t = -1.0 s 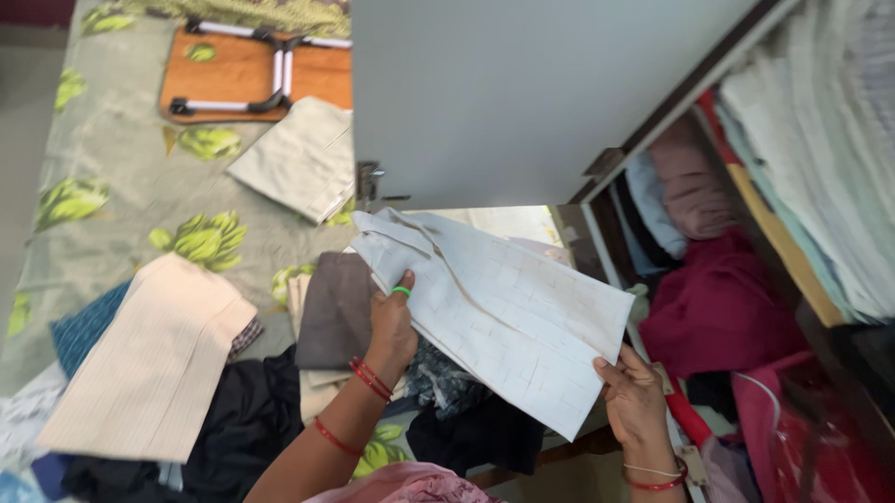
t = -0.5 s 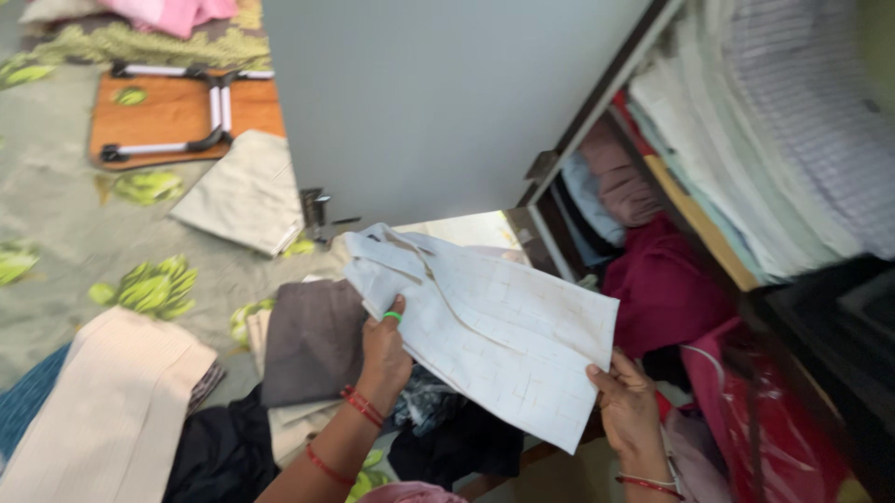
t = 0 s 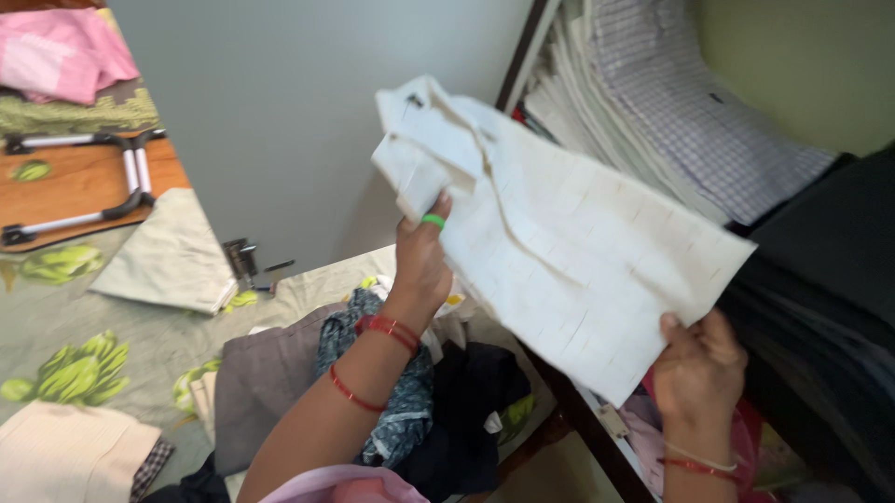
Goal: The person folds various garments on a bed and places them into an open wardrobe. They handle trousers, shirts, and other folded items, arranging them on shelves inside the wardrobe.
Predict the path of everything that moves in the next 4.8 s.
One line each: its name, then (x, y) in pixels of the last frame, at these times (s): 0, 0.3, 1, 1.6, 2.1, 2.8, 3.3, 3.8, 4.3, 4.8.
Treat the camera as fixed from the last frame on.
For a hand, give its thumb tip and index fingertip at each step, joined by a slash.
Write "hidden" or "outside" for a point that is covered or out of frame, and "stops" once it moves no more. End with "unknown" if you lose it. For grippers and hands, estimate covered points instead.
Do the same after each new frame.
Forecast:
folded white shirt: (559, 245) (655, 177) (696, 81) (713, 94) (735, 96) (734, 82) (717, 69) (726, 85) (689, 124) (689, 124)
left hand: (446, 197)/(449, 185) (564, 109)/(560, 88) (632, 28)/(575, 2) (626, 33)/outside (678, 32)/outside (682, 68)/(656, 36) (757, 120)/(745, 75) (722, 142)/(710, 108) (462, 260)/(475, 248) (242, 444)/(270, 424)
right hand: (664, 317)/(674, 285) (736, 229)/(756, 200) (723, 139)/(774, 108) (653, 49)/(690, 10) (633, 53)/(673, 7) (685, 54)/(679, 29) (710, 114)/(742, 84) (712, 119)/(744, 102) (503, 248)/(505, 223) (286, 432)/(285, 426)

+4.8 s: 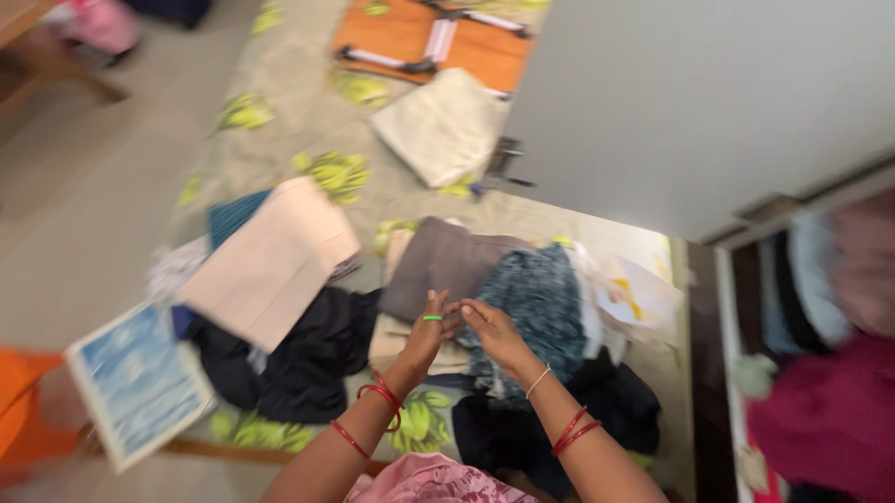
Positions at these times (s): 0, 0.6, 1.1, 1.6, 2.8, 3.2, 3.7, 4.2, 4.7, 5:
folded peach striped shirt: (268, 263) (268, 263) (279, 252) (297, 223) (479, 329) (518, 310) (614, 323) (881, 333) outside outside
left hand: (432, 293)/(446, 294) (263, 320)/(255, 323) (235, 307)/(219, 301) (257, 284)/(252, 269) (412, 302)/(414, 300) (443, 269)/(446, 261) (568, 254)/(568, 235) (842, 209)/(839, 189) outside outside
right hand: (465, 310)/(460, 305) (312, 319)/(316, 324) (234, 313)/(246, 300) (260, 243)/(258, 246) (525, 361)/(534, 338) (584, 364)/(593, 344) (739, 453)/(758, 427) outside outside outside

